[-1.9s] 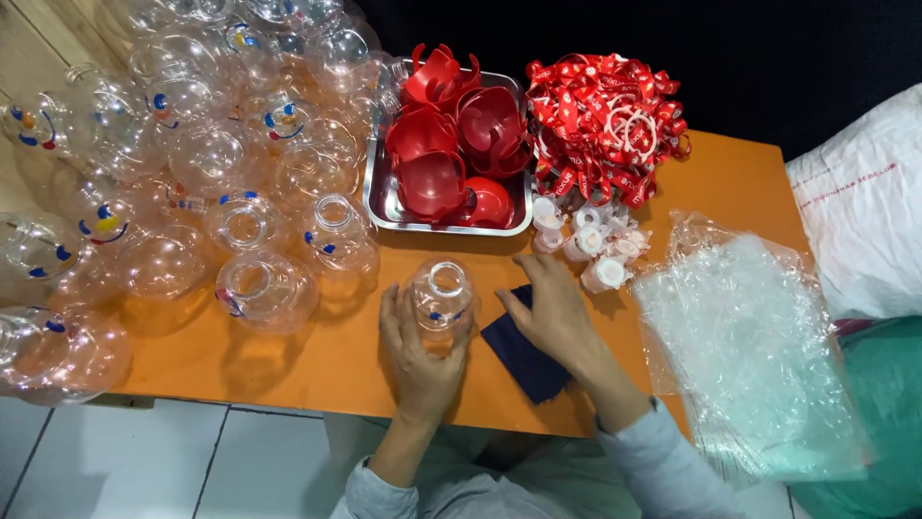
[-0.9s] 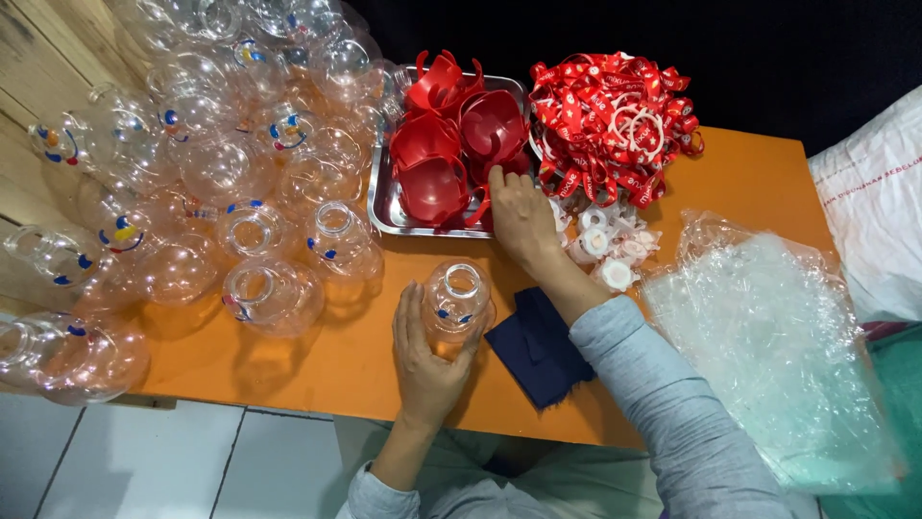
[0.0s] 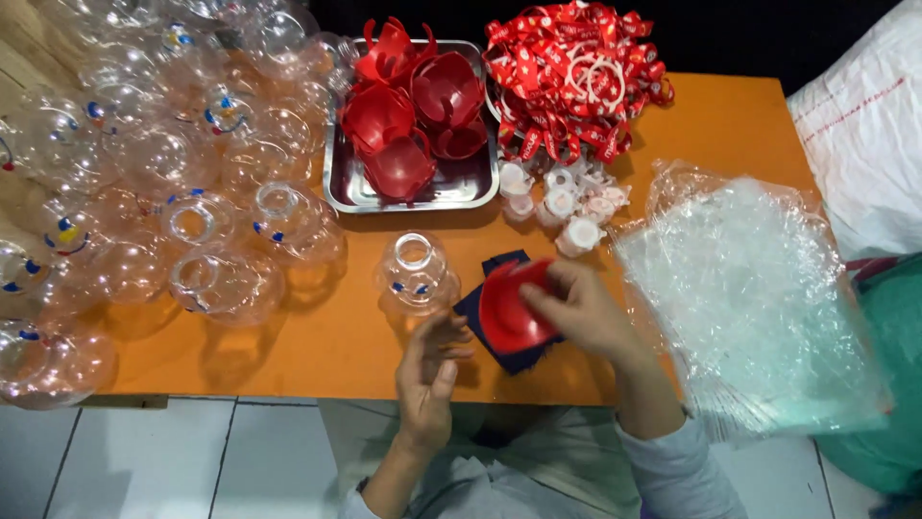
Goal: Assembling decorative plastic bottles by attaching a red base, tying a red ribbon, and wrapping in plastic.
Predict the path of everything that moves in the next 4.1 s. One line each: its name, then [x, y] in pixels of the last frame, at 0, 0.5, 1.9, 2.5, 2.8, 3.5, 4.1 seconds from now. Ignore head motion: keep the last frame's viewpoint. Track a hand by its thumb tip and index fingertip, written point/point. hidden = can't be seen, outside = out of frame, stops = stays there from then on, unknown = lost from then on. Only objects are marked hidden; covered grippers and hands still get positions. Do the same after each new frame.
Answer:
red plastic bottle base: [516, 306] [475, 360] [467, 349] [532, 318] [517, 320] [530, 330] [515, 277]
navy blue cloth: [504, 314] [504, 314] [534, 289] [505, 346] [512, 309] [557, 344] [520, 319]
left hand: [450, 360]/[447, 313] [455, 347]/[465, 316] [439, 342]/[452, 320] [477, 320]/[501, 298] [491, 319]/[513, 297] [494, 315]/[525, 299] [518, 338]/[511, 304]
right hand: [521, 291]/[512, 279] [502, 307]/[521, 277] [545, 297]/[532, 281] [524, 358]/[499, 346] [523, 325]/[512, 310] [533, 383]/[525, 352] [527, 364]/[514, 319]

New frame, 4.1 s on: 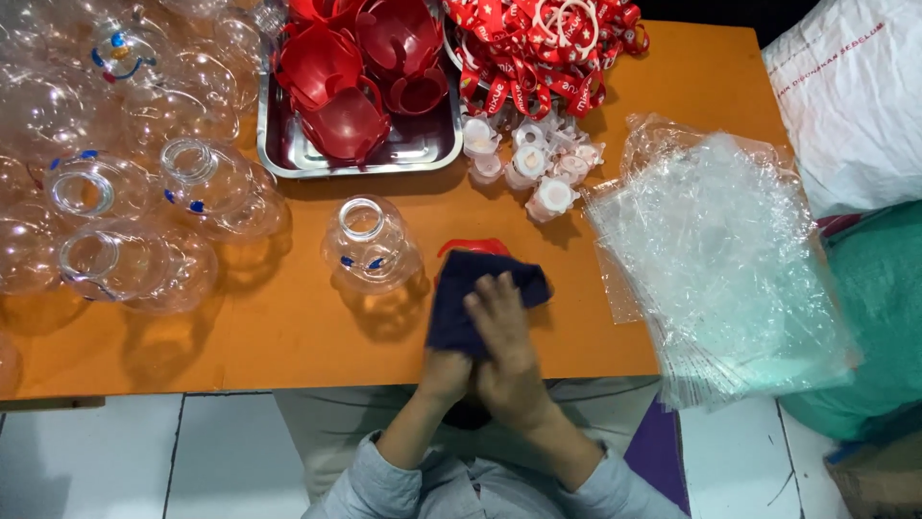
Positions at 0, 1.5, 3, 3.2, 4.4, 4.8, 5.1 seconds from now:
red plastic bottle base: [473, 252] [499, 273] [484, 325] [482, 320] [467, 304] [507, 295] [507, 292]
navy blue cloth: [480, 298] [489, 317] [502, 359] [491, 359] [483, 336] [556, 327] [567, 305]
left hand: [479, 318]/[472, 281] [517, 346]/[517, 365] [506, 353]/[478, 282] [491, 340]/[479, 280] [440, 305]/[461, 271] [475, 305]/[468, 272] [485, 311]/[454, 268]
right hand: [489, 345]/[471, 299] [499, 371]/[489, 322] [480, 328]/[465, 334] [473, 328]/[468, 328] [457, 346]/[448, 306] [534, 306]/[544, 283] [555, 295]/[578, 278]

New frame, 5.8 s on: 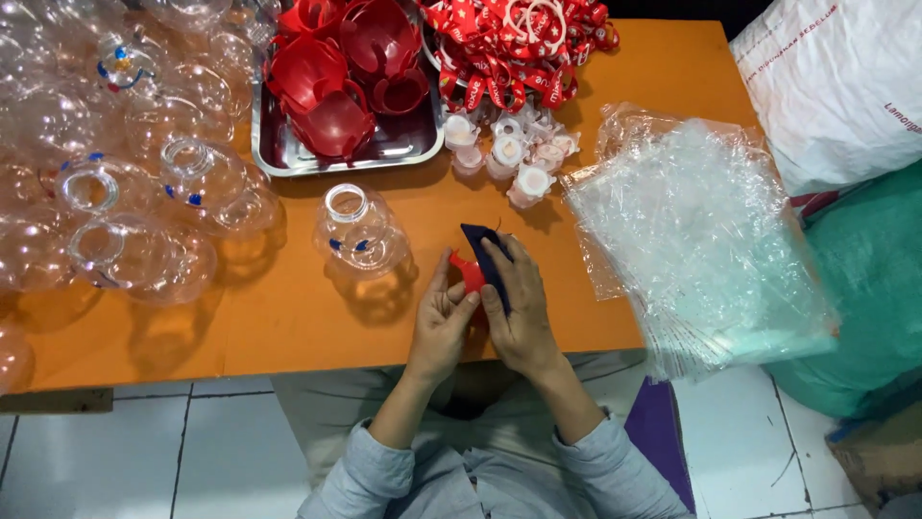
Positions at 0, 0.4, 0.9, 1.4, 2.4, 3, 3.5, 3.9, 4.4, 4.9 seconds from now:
red plastic bottle base: [471, 274] [473, 276] [475, 242] [468, 278] [474, 226] [493, 276] [449, 267] [445, 280] [439, 296] [424, 289]
navy blue cloth: [488, 259] [494, 270] [467, 278] [480, 255] [472, 250] [518, 253] [460, 304] [441, 290] [463, 290] [448, 286]
left hand: [476, 297]/[448, 249] [479, 300]/[443, 248] [485, 318]/[493, 316] [483, 306]/[500, 304] [474, 293]/[489, 278] [501, 310]/[507, 281] [433, 292]/[467, 255] [445, 300]/[457, 261] [434, 292]/[448, 247] [440, 303]/[484, 301]
right hand: [486, 288]/[482, 242] [491, 295]/[490, 251] [462, 324]/[448, 278] [492, 277]/[484, 234] [468, 298]/[469, 248] [521, 274]/[505, 251] [461, 358]/[456, 304] [434, 343]/[436, 282] [463, 319]/[469, 269] [463, 323]/[448, 286]

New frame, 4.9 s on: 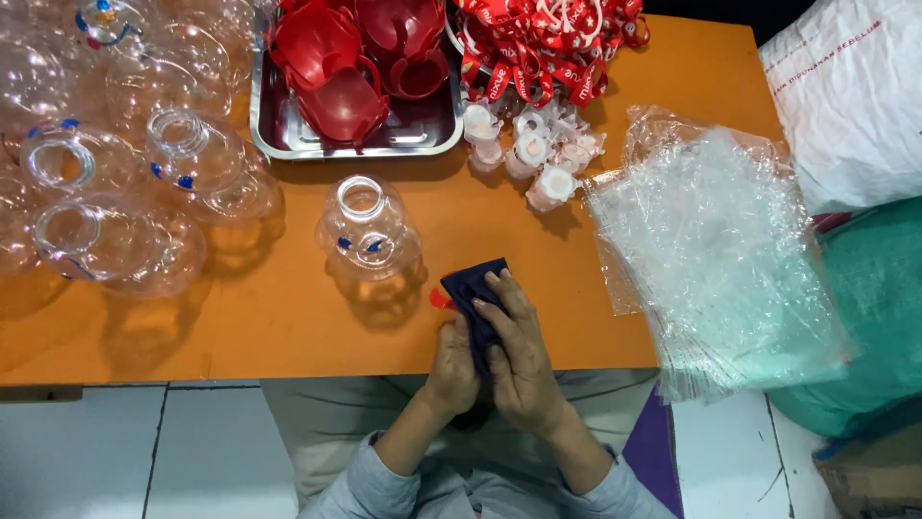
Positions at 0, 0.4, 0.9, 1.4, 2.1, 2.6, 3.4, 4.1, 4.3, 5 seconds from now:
red plastic bottle base: [444, 300] [483, 312] [510, 317] [501, 340] [528, 298] [505, 296] [491, 295] [514, 281] [492, 244] [502, 245]
navy blue cloth: [477, 303] [508, 316] [528, 351] [527, 322] [568, 298] [518, 351] [511, 325] [563, 277] [491, 293] [516, 295]
left hand: [463, 319]/[508, 317] [525, 361]/[525, 370] [561, 407]/[553, 370] [536, 370]/[517, 361] [510, 309]/[524, 311] [469, 294]/[481, 259] [472, 305]/[488, 260] [498, 296]/[510, 266] [501, 299]/[514, 272] [503, 308]/[525, 301]
right hand: [492, 346]/[477, 303] [518, 332]/[502, 324] [515, 336]/[507, 341] [531, 288]/[505, 286] [583, 286]/[572, 259] [534, 344]/[525, 313] [508, 314]/[496, 286] [557, 285]/[553, 265] [493, 342]/[483, 305] [496, 365]/[498, 295]

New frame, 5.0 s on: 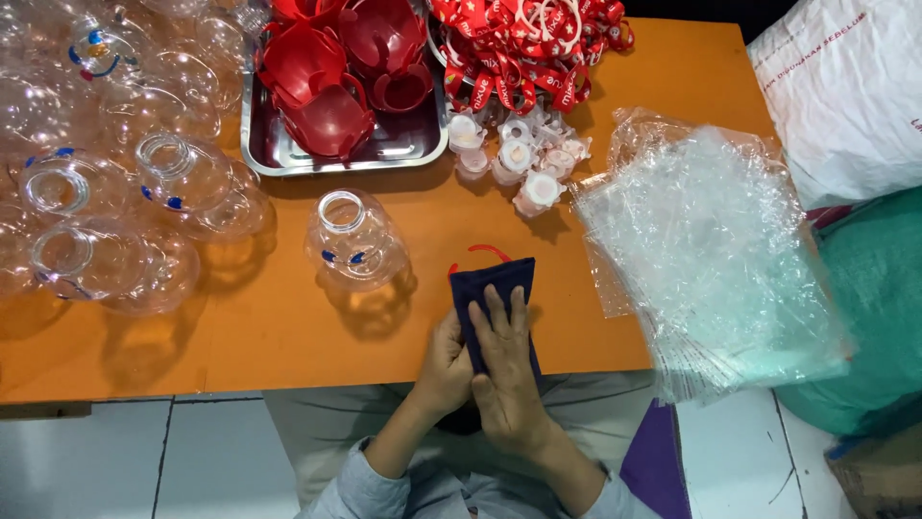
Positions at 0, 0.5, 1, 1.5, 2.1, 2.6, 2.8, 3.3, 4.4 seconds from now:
red plastic bottle base: [480, 257] [471, 300] [471, 307] [454, 267] [461, 293] [449, 304] [461, 293] [451, 239] [480, 295]
navy blue cloth: [493, 306] [502, 273] [499, 286] [492, 329] [490, 284] [471, 271] [481, 258] [490, 222] [489, 325]
left hand: [483, 318]/[505, 311] [487, 325]/[503, 298] [479, 329]/[493, 292] [443, 316]/[465, 299] [461, 313]/[486, 286] [441, 322]/[465, 291] [453, 315]/[482, 293] [462, 275]/[486, 241] [451, 268]/[471, 241]
right hand: [474, 376]/[475, 306] [499, 315]/[506, 267] [496, 320]/[506, 269] [483, 358]/[483, 313] [493, 305]/[494, 260] [485, 303]/[476, 258] [496, 294]/[487, 244] [482, 273]/[469, 229] [474, 330]/[463, 296]

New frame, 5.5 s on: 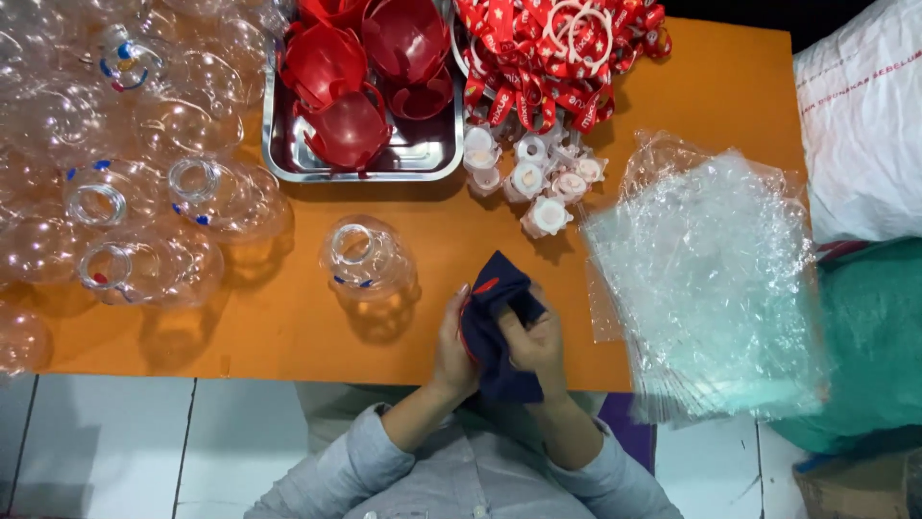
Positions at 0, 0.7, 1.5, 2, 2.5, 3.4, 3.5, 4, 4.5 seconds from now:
red plastic bottle base: [473, 306] [493, 304] [484, 287] [494, 316] [474, 307] [461, 260] [476, 267] [446, 273] [456, 279]
navy blue cloth: [501, 329] [495, 346] [495, 332] [536, 310] [509, 310] [486, 281] [485, 305] [480, 291] [484, 267]
left hand: [458, 287]/[495, 287] [472, 298]/[494, 272] [458, 286]/[477, 272] [509, 336]/[495, 317] [484, 318]/[480, 282] [463, 306]/[481, 288] [454, 298]/[473, 275] [439, 312]/[475, 274] [430, 315]/[466, 268]
right hand: [503, 298]/[497, 288] [478, 322]/[483, 294] [472, 317]/[472, 280] [550, 275]/[524, 299] [521, 316]/[508, 298] [480, 322]/[479, 276] [473, 350]/[474, 304] [445, 341]/[475, 275] [468, 315]/[490, 248]

